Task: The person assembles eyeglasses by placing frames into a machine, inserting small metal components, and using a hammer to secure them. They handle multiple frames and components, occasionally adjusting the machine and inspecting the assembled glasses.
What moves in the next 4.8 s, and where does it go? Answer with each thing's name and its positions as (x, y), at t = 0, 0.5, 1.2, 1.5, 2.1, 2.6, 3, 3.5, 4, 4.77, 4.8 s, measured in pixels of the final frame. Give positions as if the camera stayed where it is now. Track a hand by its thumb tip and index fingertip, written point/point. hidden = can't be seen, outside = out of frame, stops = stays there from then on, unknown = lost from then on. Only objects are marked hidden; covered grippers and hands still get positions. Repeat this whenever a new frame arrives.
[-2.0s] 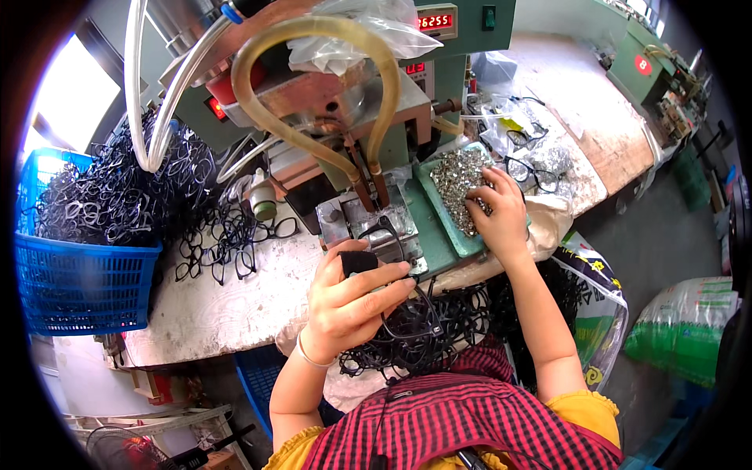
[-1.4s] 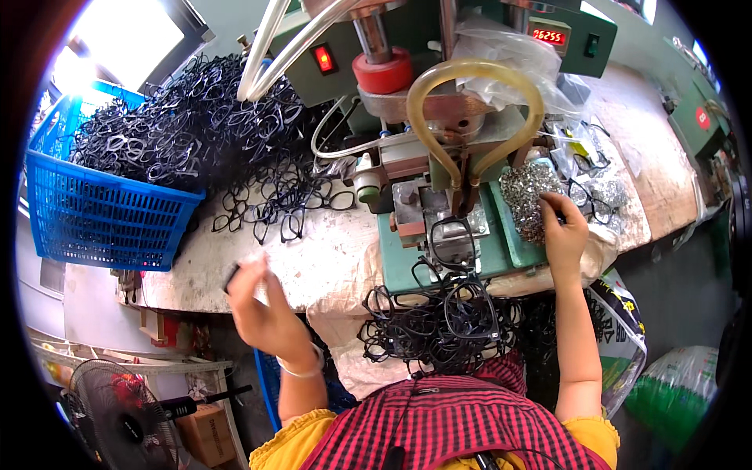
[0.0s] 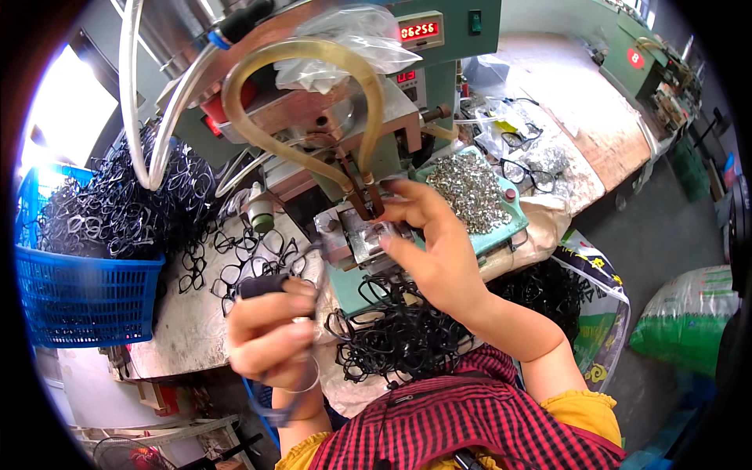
black eyeglass frame: (300, 333) (398, 287) (396, 283) (396, 283) (396, 283) (396, 283) hidden hidden hidden hidden hidden
black eyeglass frame: hidden hidden hidden hidden (273, 259) (373, 300) (404, 279) (398, 283) stops
black eyeglass frame: hidden hidden hidden hidden hidden hidden hidden hidden (212, 262) (248, 274) (241, 274)
left hand: (314, 343)/(317, 323) (411, 297)/(415, 279) (243, 258)/(248, 247) (238, 252)/(237, 243) (274, 258)/(277, 252) (377, 311)/(376, 302) (410, 293)/(413, 278) (255, 302)/(251, 304) (206, 265)/(213, 261) (240, 285)/(243, 264) (244, 273)/(246, 252)
right hand: (389, 236)/(393, 187) (469, 204)/(472, 197) (457, 191)/(455, 184) (506, 215)/(506, 209) (398, 217)/(406, 183) (408, 224)/(404, 189) (472, 201)/(473, 195) (472, 180)/(472, 175) (510, 215)/(512, 208) (382, 222)/(396, 171) (381, 222)/(395, 172)

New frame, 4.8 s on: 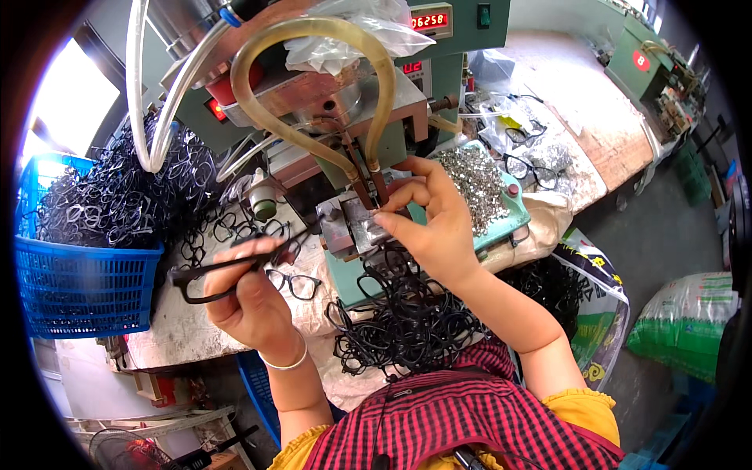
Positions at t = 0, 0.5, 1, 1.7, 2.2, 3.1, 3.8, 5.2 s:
black eyeglass frame: (241, 264) (235, 295) (266, 231) (242, 217) (334, 294) (390, 266) (390, 266) hidden
bunch of black eyeglass frames: (405, 324) (405, 324) (405, 324) (405, 324) (405, 324) (432, 338) (465, 325) hidden
left hand: (243, 264)/(246, 242) (231, 313)/(235, 287) (284, 238)/(284, 227) (260, 230)/(249, 215) (345, 281)/(340, 279) (403, 333)/(382, 307) (449, 366)/(421, 326) (304, 311)/(303, 309)
right hand: (383, 214)/(398, 164) (438, 184)/(435, 168) (486, 172)/(481, 164) (381, 212)/(394, 164) (391, 222)/(393, 166) (430, 277)/(418, 265) (436, 259)/(437, 255) (422, 303)/(429, 303)

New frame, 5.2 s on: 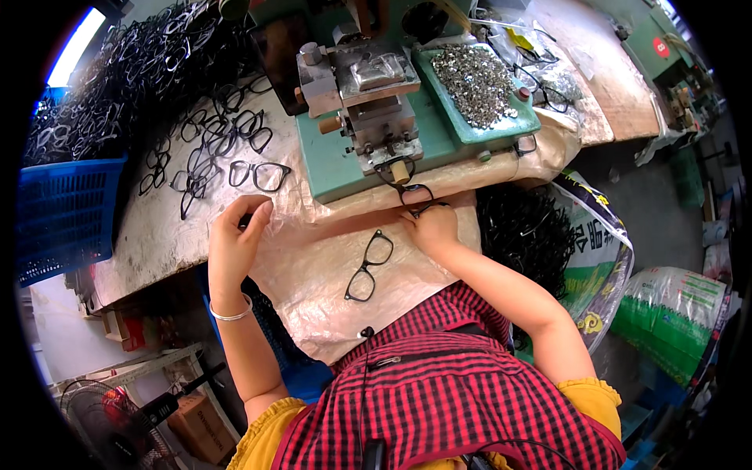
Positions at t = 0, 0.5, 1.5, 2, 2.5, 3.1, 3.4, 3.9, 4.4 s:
black eyeglass frame: (257, 175) (256, 173) (174, 70) (170, 44) (247, 104) (385, 118) (396, 140) (359, 228) (359, 228)
left hand: (267, 206)/(267, 206) (241, 177)/(235, 174) (193, 31)/(216, 26) (163, 25)/(195, 17) (233, 57)/(267, 70) (398, 107)/(412, 129) (396, 121)/(429, 157) (256, 18)/(260, 1) (256, 19)/(260, 16)
right hand: (406, 218)/(414, 219) (425, 225)/(427, 222) (435, 97)/(434, 81) (382, 67)/(405, 19) (404, 98)/(413, 49) (485, 82)/(489, 80) (500, 85)/(500, 81) (493, 90)/(492, 80) (506, 110)/(505, 102)

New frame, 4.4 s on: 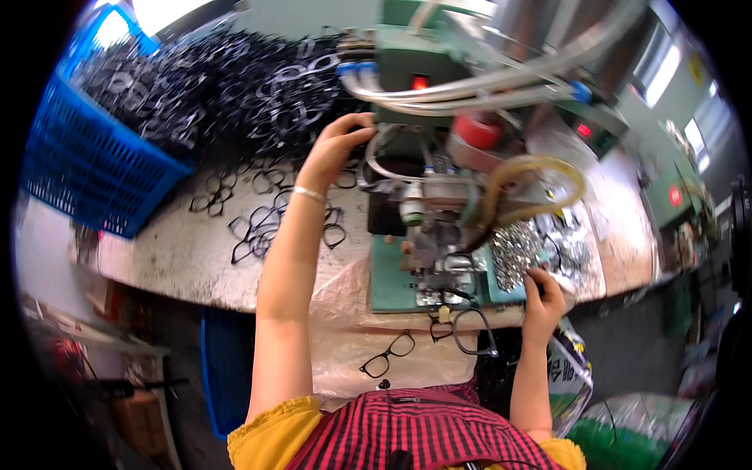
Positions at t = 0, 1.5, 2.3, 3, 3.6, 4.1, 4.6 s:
strip of whitish tape: hidden (468, 321) (491, 292) (483, 271) (464, 264) (461, 263) (458, 270)
left hand: (370, 130)/(373, 127) (464, 317)/(456, 288) (474, 314)/(485, 265) (477, 255)/(475, 254) (457, 255)/(457, 255) (451, 256)/(449, 253) (437, 255)/(439, 254)
right hand: (528, 280)/(530, 274) (491, 305)/(494, 272) (515, 295)/(510, 288) (526, 281)/(486, 262) (487, 303)/(476, 275) (488, 289)/(479, 288) (484, 305)/(482, 297)

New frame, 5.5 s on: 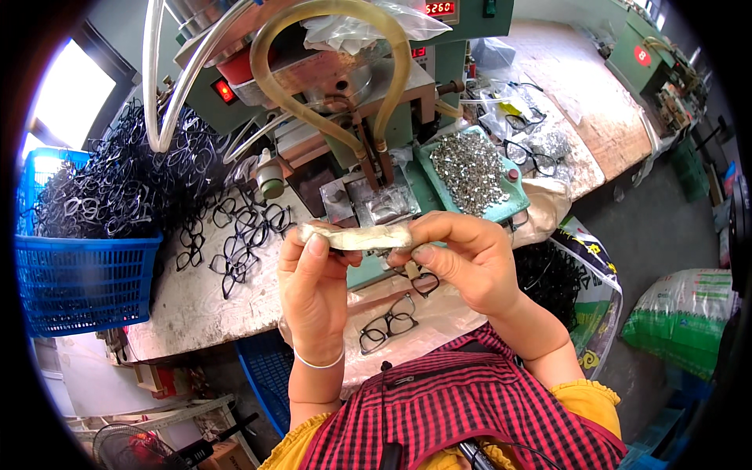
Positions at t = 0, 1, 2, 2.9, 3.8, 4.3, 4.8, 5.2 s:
strip of whitish tape: (356, 239) (410, 271) (412, 263) (441, 284) (417, 278) (423, 283) (417, 264) (418, 260)
left hand: (312, 240)/(321, 235) (386, 292)/(403, 289) (385, 313)/(407, 309) (439, 304)/(433, 261) (411, 268)/(410, 256) (402, 270)/(381, 254) (377, 252)/(429, 262) (358, 227)/(443, 252)
right hand: (415, 253)/(400, 245) (423, 232)/(410, 221) (422, 245)/(413, 238) (448, 269)/(461, 264) (471, 256)/(427, 238) (488, 238)/(421, 242) (491, 227)/(415, 227) (510, 210)/(418, 212)

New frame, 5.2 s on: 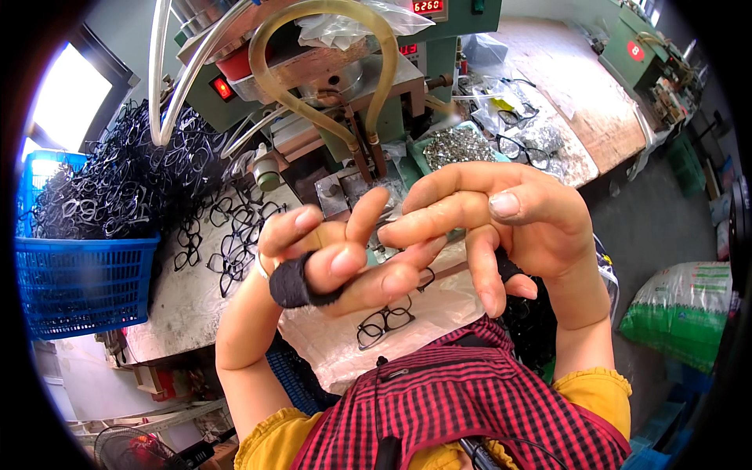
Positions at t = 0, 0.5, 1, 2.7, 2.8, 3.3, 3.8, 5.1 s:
strip of whitish tape: (409, 249) (432, 239) (444, 240) (428, 256) (428, 256) (431, 253) (440, 265) (440, 267)
left hand: (350, 220)/(434, 241) (358, 195)/(439, 247) (413, 242)/(474, 254) (439, 235)/(413, 260) (439, 234)/(413, 259) (438, 227)/(426, 252) (397, 288)/(443, 293) (385, 239)/(414, 307)
right hand: (496, 196)/(409, 202) (546, 174)/(441, 181) (562, 176)/(449, 170) (471, 323)/(445, 245) (471, 322)/(445, 245) (473, 315)/(450, 242) (515, 274)/(462, 214) (582, 296)/(456, 258)

